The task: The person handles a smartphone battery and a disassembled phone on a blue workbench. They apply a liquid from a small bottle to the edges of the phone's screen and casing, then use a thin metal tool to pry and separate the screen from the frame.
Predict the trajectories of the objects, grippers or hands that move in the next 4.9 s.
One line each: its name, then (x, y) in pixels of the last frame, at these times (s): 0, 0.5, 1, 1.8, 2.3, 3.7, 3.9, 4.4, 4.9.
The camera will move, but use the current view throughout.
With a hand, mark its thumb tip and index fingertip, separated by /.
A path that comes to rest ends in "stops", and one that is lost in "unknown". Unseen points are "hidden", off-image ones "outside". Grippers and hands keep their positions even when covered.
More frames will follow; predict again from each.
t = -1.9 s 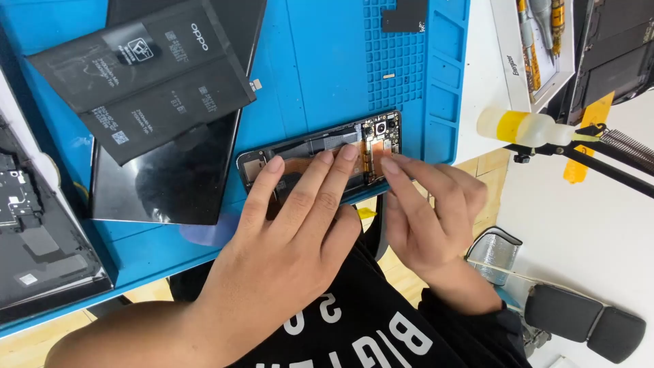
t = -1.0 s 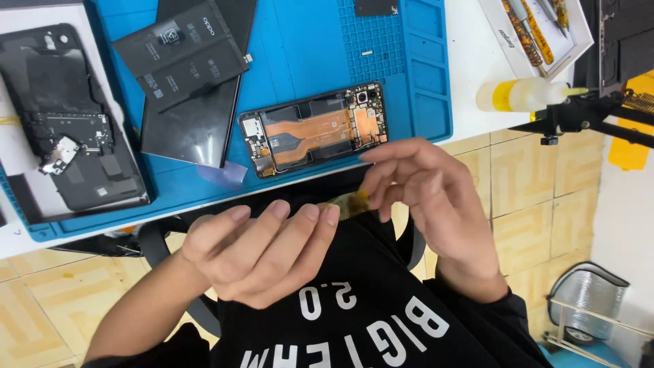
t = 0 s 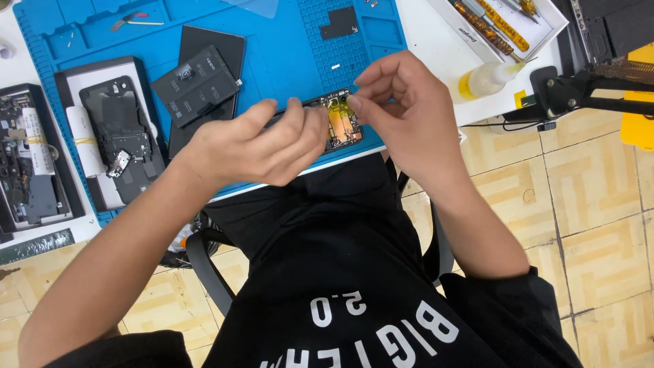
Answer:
black Oppo battery: (196, 86) (196, 86) (196, 86) (196, 86) (206, 81) (252, 219) (251, 194) (261, 276) (296, 279)
left hand: (319, 129)/(315, 113) (319, 120)/(309, 112) (322, 119)/(316, 107) (307, 126)/(304, 122) (207, 122)/(200, 84) (229, 264)/(221, 253) (256, 274)/(187, 221) (177, 329)/(168, 309) (224, 363)/(195, 335)
right hand: (350, 100)/(359, 83) (352, 94)/(348, 96) (355, 123)/(336, 94) (359, 127)/(341, 101) (361, 143)/(311, 114) (261, 269)/(267, 251) (260, 274)/(272, 258) (271, 337)/(263, 248) (301, 308)/(298, 269)

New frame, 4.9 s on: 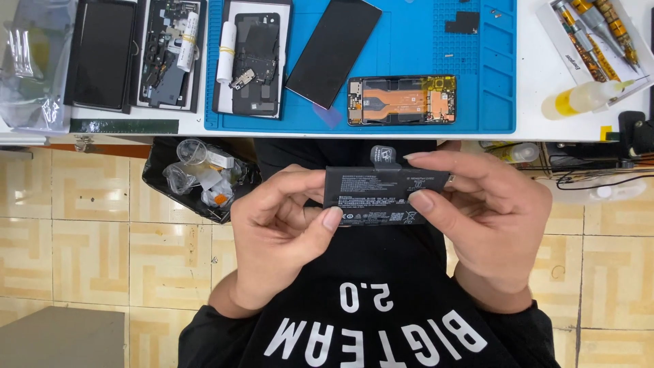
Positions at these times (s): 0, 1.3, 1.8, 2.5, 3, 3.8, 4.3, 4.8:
black Oppo battery: (386, 196) (380, 199) (380, 197) (381, 194) (375, 182) (344, 176) (341, 182) (337, 185)
left hand: (339, 212)/(329, 178) (342, 219)/(332, 185) (343, 221)/(333, 187) (347, 214)/(336, 183) (339, 201)/(328, 170) (308, 199)/(299, 171) (308, 205)/(299, 175) (304, 209)/(292, 177)
right hand: (414, 193)/(423, 158) (410, 195)/(417, 160) (407, 192)/(414, 156) (410, 186)/(414, 153) (402, 173)/(406, 139) (361, 162)/(352, 126) (361, 165)/(353, 128) (356, 167)/(348, 131)

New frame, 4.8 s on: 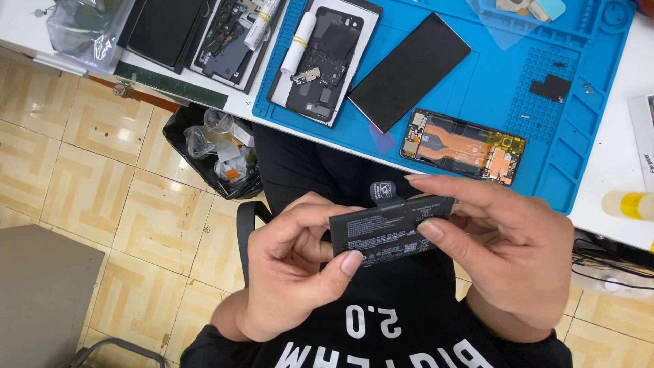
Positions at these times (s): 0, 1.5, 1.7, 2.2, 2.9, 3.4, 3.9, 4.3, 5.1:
black Oppo battery: (390, 231) (477, 238) (478, 237) (475, 235) (443, 232) (438, 231) (429, 221) (441, 210) (441, 240)
opened phone frame with copper flex cable: (462, 147) (462, 147) (467, 150) (433, 54) (338, 43) (332, 46) (333, 61) stops
left hand: (359, 256)/(354, 216) (464, 190)/(537, 126) (460, 177)/(521, 137) (448, 91)/(457, 11) (358, 80)/(327, 23) (352, 75)/(328, 25) (355, 98)/(338, 70) (412, 252)/(416, 217) (418, 283)/(422, 259)
right hand: (422, 223)/(425, 182) (518, 258)/(519, 242) (512, 254)/(511, 241) (500, 249)/(497, 237) (465, 244)/(459, 230) (462, 242)/(452, 234) (459, 234)/(460, 228) (491, 235)/(503, 238) (501, 273)/(513, 267)

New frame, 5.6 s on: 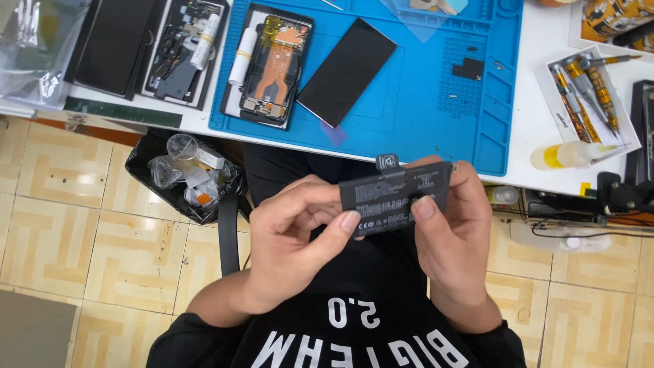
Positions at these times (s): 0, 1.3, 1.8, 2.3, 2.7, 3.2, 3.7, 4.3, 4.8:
black Oppo battery: (394, 199) (275, 68) (275, 68) (275, 68) (275, 68) (275, 68) (280, 69) (194, 5) outside
opened phone frame with copper flex cable: (275, 68) (275, 68) (275, 68) (275, 68) (275, 68) (275, 68) (279, 70) (193, 4) outside
black box tray with phone cover and paper roll: (267, 66) (267, 66) (267, 66) (267, 66) (267, 66) (267, 66) (272, 65) outside outside
clear plastic sheet: (417, 16) outside outside outside outside outside outside outside outside
left hand: (356, 218)/(357, 195) (150, 157)/(141, 148) (121, 65)/(79, 43) (131, 76)/(68, 36) (134, 75)/(84, 43) (240, 83)/(164, 37) (297, 108)/(231, 30) (216, 49)/outside outside
right hand: (421, 200)/(428, 192) outside outside outside outside (363, 12)/(365, 8) (353, 28)/(354, 28) (362, 18)/(364, 18) (366, 19)/(367, 18)

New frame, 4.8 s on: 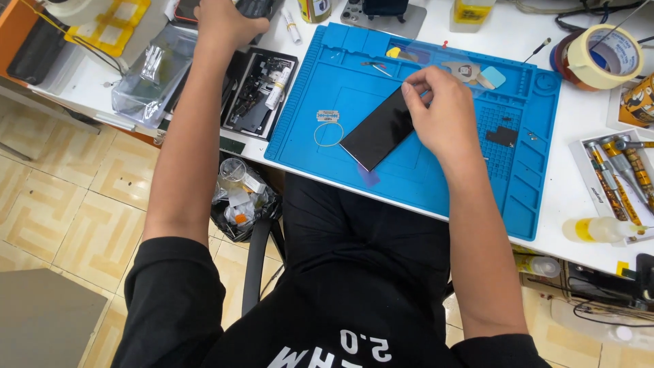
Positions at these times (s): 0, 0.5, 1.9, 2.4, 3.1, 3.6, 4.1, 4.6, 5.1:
black smartphone: (383, 126) (383, 126) (383, 126) (383, 126) (383, 126) (395, 121) (376, 106) (402, 150) (409, 152)
thin purple pry film: (368, 176) (368, 176) (368, 176) (368, 176) (368, 176) (368, 176) (421, 165) (446, 164) (470, 162)
clear plastic sheet: (439, 61) (440, 62) (432, 61) (430, 65) (441, 74) (449, 80) stops
double-edge razor blade: (327, 116) (327, 116) (351, 57) (363, 59) stops
left hand: (262, 22)/outside (288, 51)/(280, 34) (343, 61)/(342, 55) (357, 50)/(349, 50) (368, 225)/(378, 196) (400, 143)/(395, 86) (386, 108)/(375, 75) (375, 159)/(373, 156) (444, 167)/(460, 147)
right hand: (404, 86)/(406, 85) (395, 87)/(396, 87) (446, 75)/(476, 57) (462, 60)/(463, 60) (399, 168)/(400, 160) (370, 189)/(388, 173) (390, 173)/(420, 147) (457, 154)/(460, 153) (480, 158)/(476, 148)

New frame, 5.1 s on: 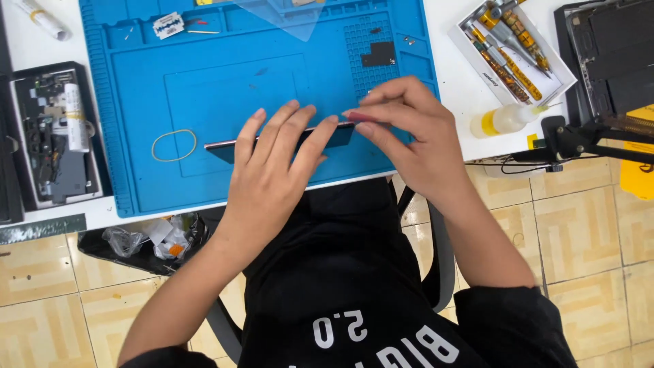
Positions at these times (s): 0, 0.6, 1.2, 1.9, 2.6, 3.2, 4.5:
black smartphone: (281, 143) (279, 126) (289, 124) (290, 136) (289, 136) (288, 139) (282, 142)
thin purple pry film: (357, 116) (357, 108) (348, 89) (350, 88) (347, 93) (353, 101) (351, 109)
small squeeze bottle with yellow label: (503, 120) (503, 120) (503, 120) (388, 141) (440, 138) (517, 118) (517, 118)
left hand: (327, 147)/(331, 120) (322, 118)/(323, 110) (337, 138)/(332, 91) (326, 161)/(332, 105) (328, 160)/(332, 104) (335, 154)/(333, 116) (326, 155)/(329, 110)
right hand: (359, 124)/(350, 112) (354, 102)/(355, 99) (535, 129)/(581, 124) (374, 158)/(393, 128) (424, 150)/(458, 117) (450, 143)/(460, 118) (353, 110)/(352, 125)

